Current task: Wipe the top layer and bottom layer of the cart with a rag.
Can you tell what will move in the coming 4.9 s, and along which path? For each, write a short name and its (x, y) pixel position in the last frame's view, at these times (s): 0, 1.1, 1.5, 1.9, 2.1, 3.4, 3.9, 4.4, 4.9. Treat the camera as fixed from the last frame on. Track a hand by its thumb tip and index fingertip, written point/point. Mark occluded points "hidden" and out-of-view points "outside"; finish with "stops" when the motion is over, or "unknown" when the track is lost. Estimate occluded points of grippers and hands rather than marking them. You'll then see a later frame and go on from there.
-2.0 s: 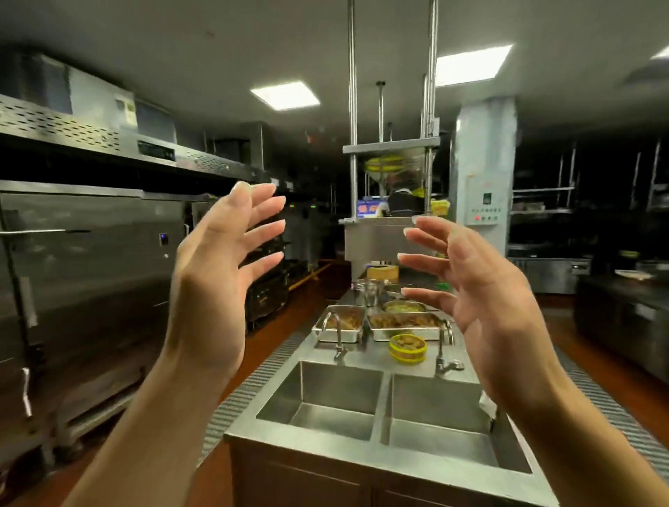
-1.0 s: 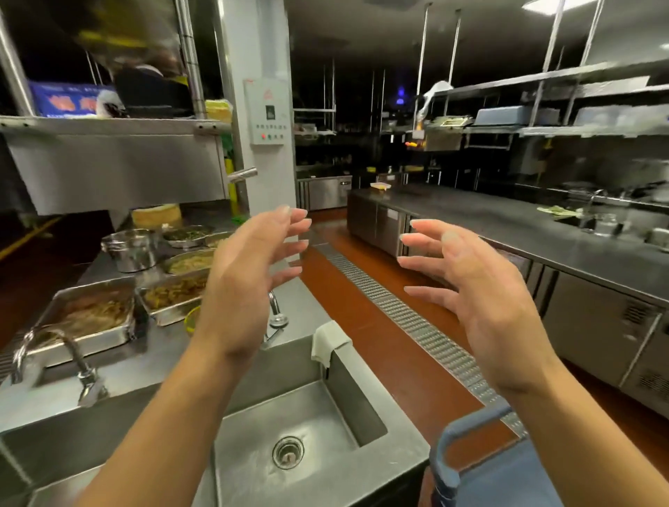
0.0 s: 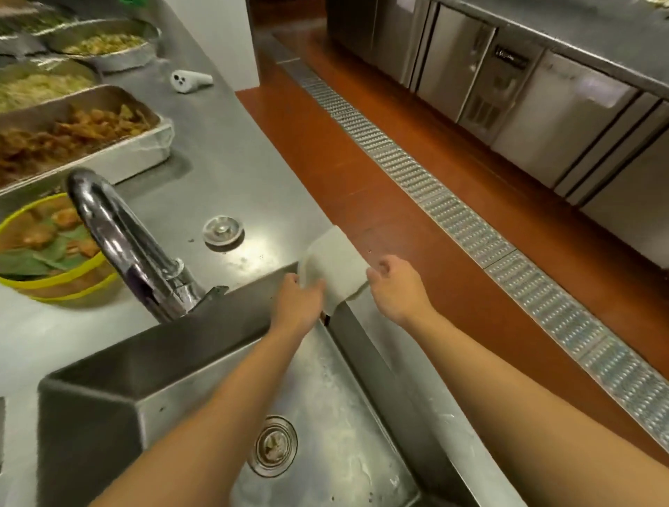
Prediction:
white rag with black loop: (334, 267) outside hidden hidden hidden outside outside outside outside
left hand: (321, 279)/(305, 281) outside unknown
right hand: (370, 268)/(377, 262) outside unknown

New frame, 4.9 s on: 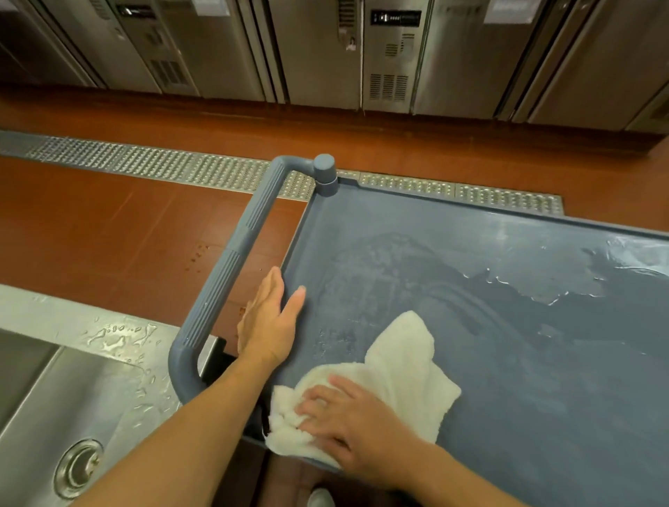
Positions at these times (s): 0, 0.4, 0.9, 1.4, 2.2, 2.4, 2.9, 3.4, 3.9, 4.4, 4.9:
white rag with black loop: (376, 385) (514, 347) (380, 320) (442, 283) (352, 337) (348, 381) (380, 383) (498, 392) (608, 391) (573, 327) (647, 295)
left hand: (302, 285)/(277, 265) (308, 294)/(282, 269) (294, 277)/(281, 266) (295, 286)/(280, 266) (278, 275)/(293, 282) (289, 279)/(286, 270) (328, 313)/(315, 275) (437, 325)/(421, 280) (479, 324)/(442, 286) (520, 363)/(494, 299) (499, 335)/(474, 286)
right hand: (313, 434)/(297, 429) (450, 339)/(446, 306) (294, 330)/(285, 308) (396, 259)/(397, 247) (281, 354)/(274, 342) (278, 421)/(271, 417) (330, 417)/(313, 380) (436, 394)/(428, 350) (515, 363)/(531, 323) (486, 304)/(466, 279) (607, 240)/(606, 223)

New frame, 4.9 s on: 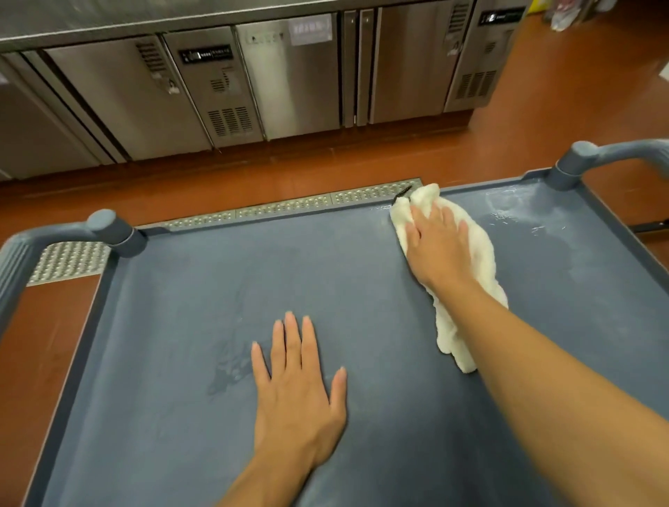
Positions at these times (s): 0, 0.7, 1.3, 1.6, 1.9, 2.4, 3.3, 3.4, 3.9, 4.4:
white rag with black loop: (452, 270) (455, 283) (537, 271) (554, 261) (548, 255) (602, 349) (593, 256) (620, 263) outside (616, 435)
left hand: (340, 367)/(304, 318) (393, 296)/(352, 261) (409, 284)/(378, 250) (420, 288)/(380, 253) (408, 295)/(370, 259) (412, 295)/(385, 262) (416, 295)/(387, 262) (419, 295)/(390, 261) (422, 296)/(394, 265) (420, 302)/(394, 272)
right hand: (415, 221)/(413, 205) (414, 241)/(404, 223) (476, 246)/(465, 237) (514, 213)/(525, 190) (490, 214)/(484, 204) (513, 315)/(485, 302) (545, 207)/(529, 204) (580, 208)/(562, 207) (586, 377)/(553, 340) (539, 412)/(519, 396)

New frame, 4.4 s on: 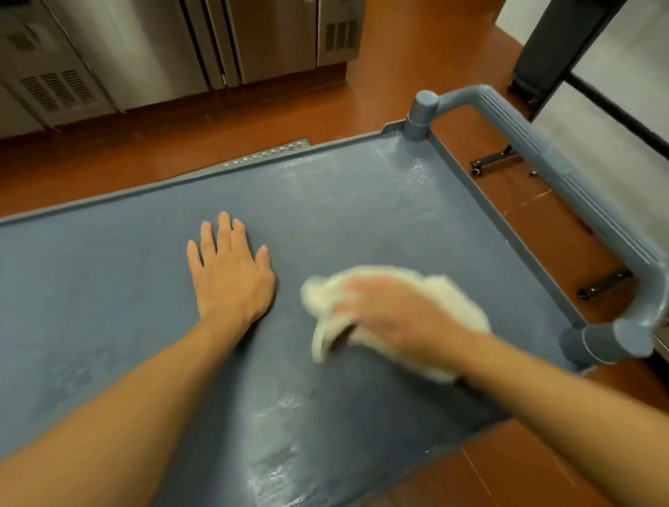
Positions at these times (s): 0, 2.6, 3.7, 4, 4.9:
white rag with black loop: (397, 317) (314, 502) (328, 348) (315, 275) (300, 494)
left hand: (260, 249)/(233, 225) (275, 264)/(236, 228) (99, 249)/(134, 243) outside/(12, 314) outside
right hand: (340, 316)/(329, 308) outside (271, 336)/(241, 319) (244, 240)/(241, 230) outside/(334, 483)

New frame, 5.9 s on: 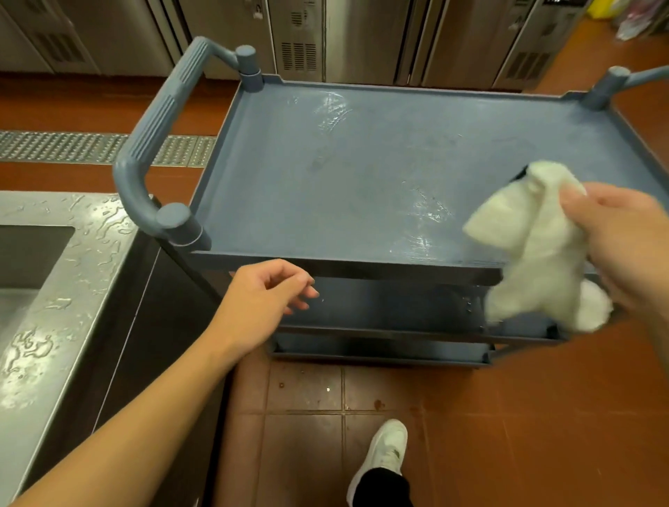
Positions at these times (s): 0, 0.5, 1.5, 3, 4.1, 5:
white rag with black loop: (538, 251) (432, 267) (417, 219) (329, 277) (324, 270) (431, 271)
left hand: (300, 274)/(312, 283) (316, 296)/(327, 306) (342, 282)/(353, 289) (304, 251)/(300, 252) (266, 251)/(245, 250) (268, 253)/(245, 248)
right hand: (559, 185)/(537, 210) (399, 231)/(380, 227) (416, 191)/(404, 183) (388, 245)/(394, 248) (306, 261)/(304, 257) (428, 270)/(438, 258)

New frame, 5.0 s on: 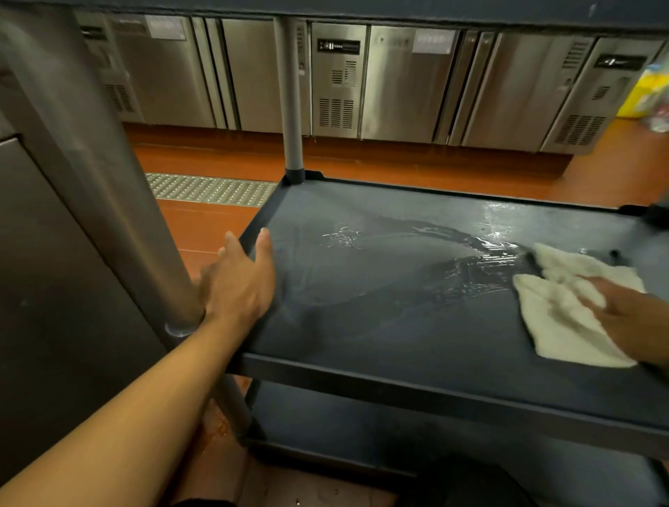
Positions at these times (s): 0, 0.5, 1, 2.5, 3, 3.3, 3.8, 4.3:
white rag with black loop: (575, 305) (547, 295) (299, 314) (373, 319) (328, 210) (316, 243) (283, 337) (320, 368)
left hand: (263, 232)/(227, 231) (267, 229)/(240, 243) (249, 233)/(232, 245) (217, 239)/(215, 243) (230, 254)/(213, 230) unknown
right hand: (577, 295)/(577, 286) (493, 285)/(510, 271) (260, 324)/(248, 301) (364, 317)/(342, 296) (311, 201)/(304, 195) unknown

